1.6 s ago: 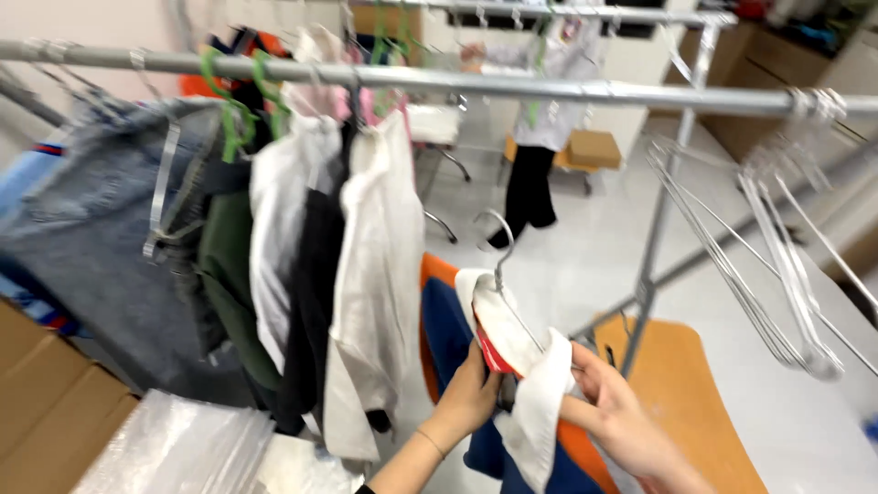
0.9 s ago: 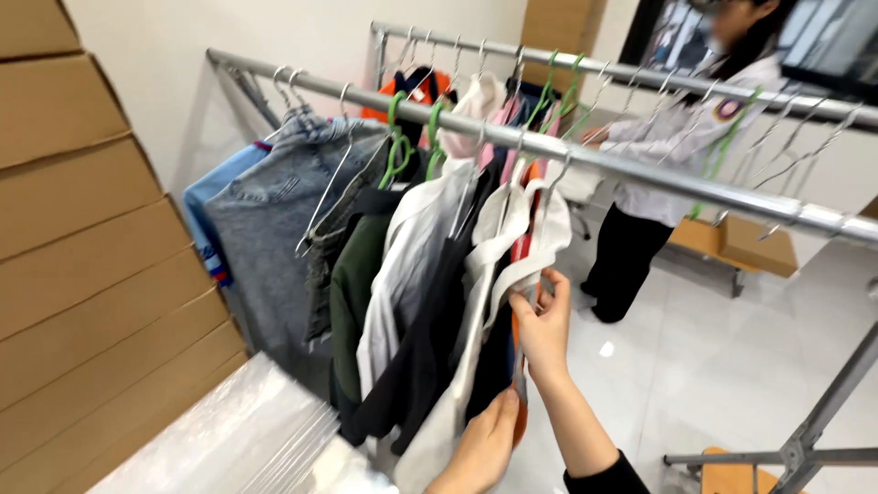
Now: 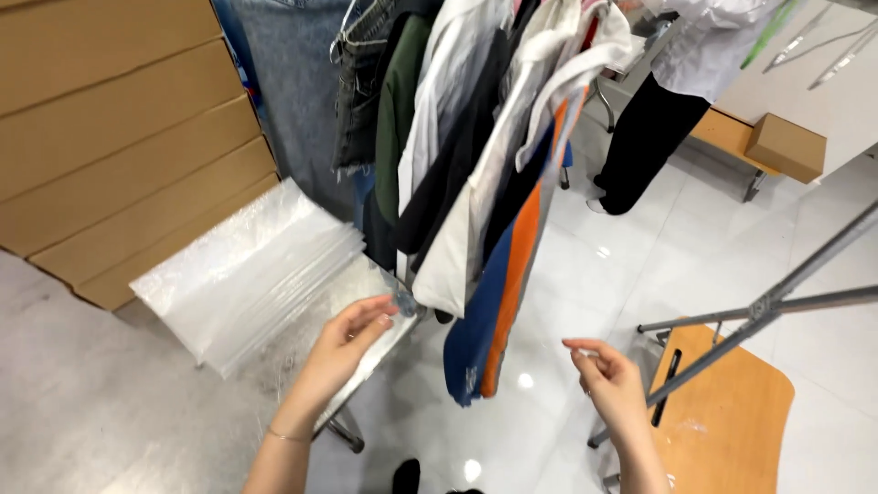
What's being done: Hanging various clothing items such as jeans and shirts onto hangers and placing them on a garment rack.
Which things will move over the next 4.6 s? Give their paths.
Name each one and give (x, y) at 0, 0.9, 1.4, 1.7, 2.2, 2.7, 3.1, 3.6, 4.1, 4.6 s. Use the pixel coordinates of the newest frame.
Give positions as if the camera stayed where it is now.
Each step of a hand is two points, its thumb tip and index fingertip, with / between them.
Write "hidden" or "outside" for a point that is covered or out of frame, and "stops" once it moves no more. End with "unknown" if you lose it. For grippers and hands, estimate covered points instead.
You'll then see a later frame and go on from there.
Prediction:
left hand: (387, 319)/(394, 300) outside unknown
right hand: (576, 354)/(561, 347) outside outside outside outside outside outside outside outside outside

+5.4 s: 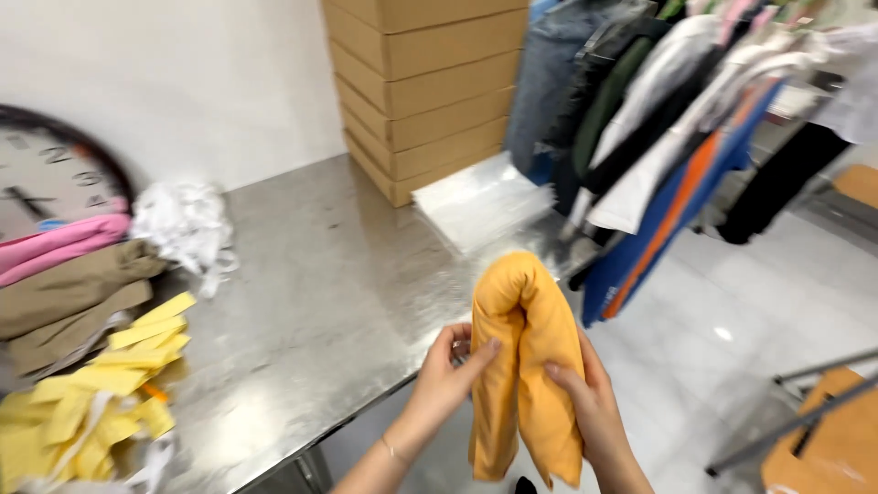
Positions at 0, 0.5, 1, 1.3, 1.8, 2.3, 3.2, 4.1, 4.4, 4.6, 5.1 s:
yellow-orange collared shirt: (524, 350) (766, 313) (822, 329) (846, 332) (865, 355) outside (814, 375) (837, 384) (817, 338) (782, 296) (795, 235)
left hand: (497, 344)/(485, 334) (724, 302)/(715, 302) (768, 295)/(735, 289) (744, 261)/(742, 259) (799, 277)/(780, 258) (691, 398)/(682, 400) (800, 417)/(754, 341) (696, 310)/(698, 288) (773, 228)/(806, 215) (841, 219)/(860, 222) (813, 183)/(841, 180)
right hand: (551, 367)/(558, 318) (798, 338)/(812, 306) outside outside outside outside (874, 340)/(864, 357) outside outside outside outside

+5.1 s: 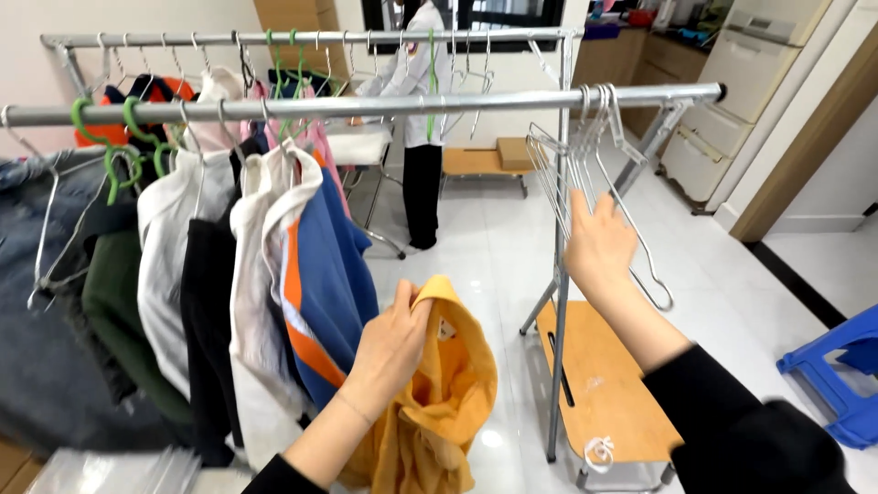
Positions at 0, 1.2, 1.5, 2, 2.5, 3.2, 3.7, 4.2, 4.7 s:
yellow-orange collared shirt: (432, 398) (441, 319) (453, 307) (511, 331) (479, 362) (428, 357) (448, 363) (447, 349) (343, 241)
silver wire hanger: (587, 206) (507, 348) (503, 359) (536, 347) (510, 304) (429, 317) (471, 342) (503, 318) (340, 165)
left hand: (406, 321)/(422, 309) (402, 273)/(406, 264) (456, 331)/(463, 314) (479, 313)/(462, 301) (431, 294)/(422, 303) (345, 337)/(359, 318) (375, 322)/(392, 322) (397, 321)/(361, 298) (389, 286)/(397, 273)
right hand: (583, 242)/(582, 205) (571, 396)/(545, 366) (527, 382)/(507, 360) (578, 375)/(547, 354) (565, 393)/(562, 415) (505, 355)/(502, 358) (529, 368)/(529, 341) (530, 335)/(534, 333) (342, 200)/(353, 182)

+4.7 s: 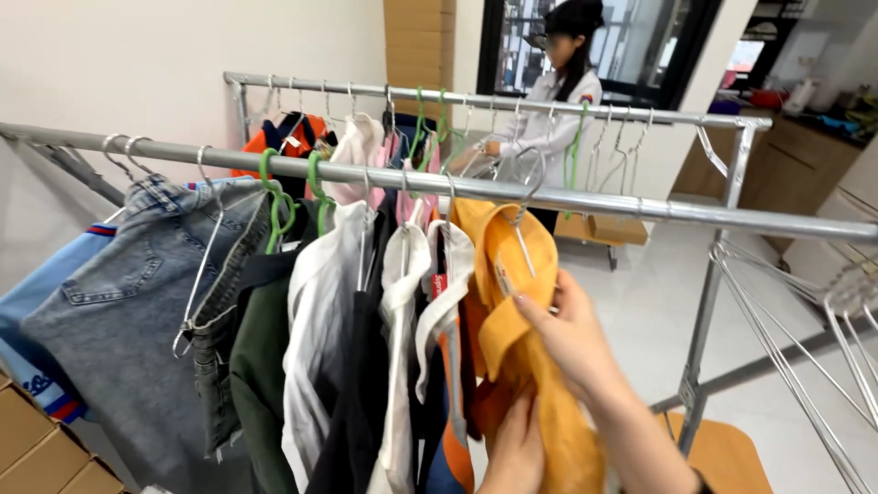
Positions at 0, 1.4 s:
yellow-orange collared shirt: (528, 357) outside
left hand: (538, 398)/(537, 375) outside
right hand: (520, 296)/(528, 274) outside

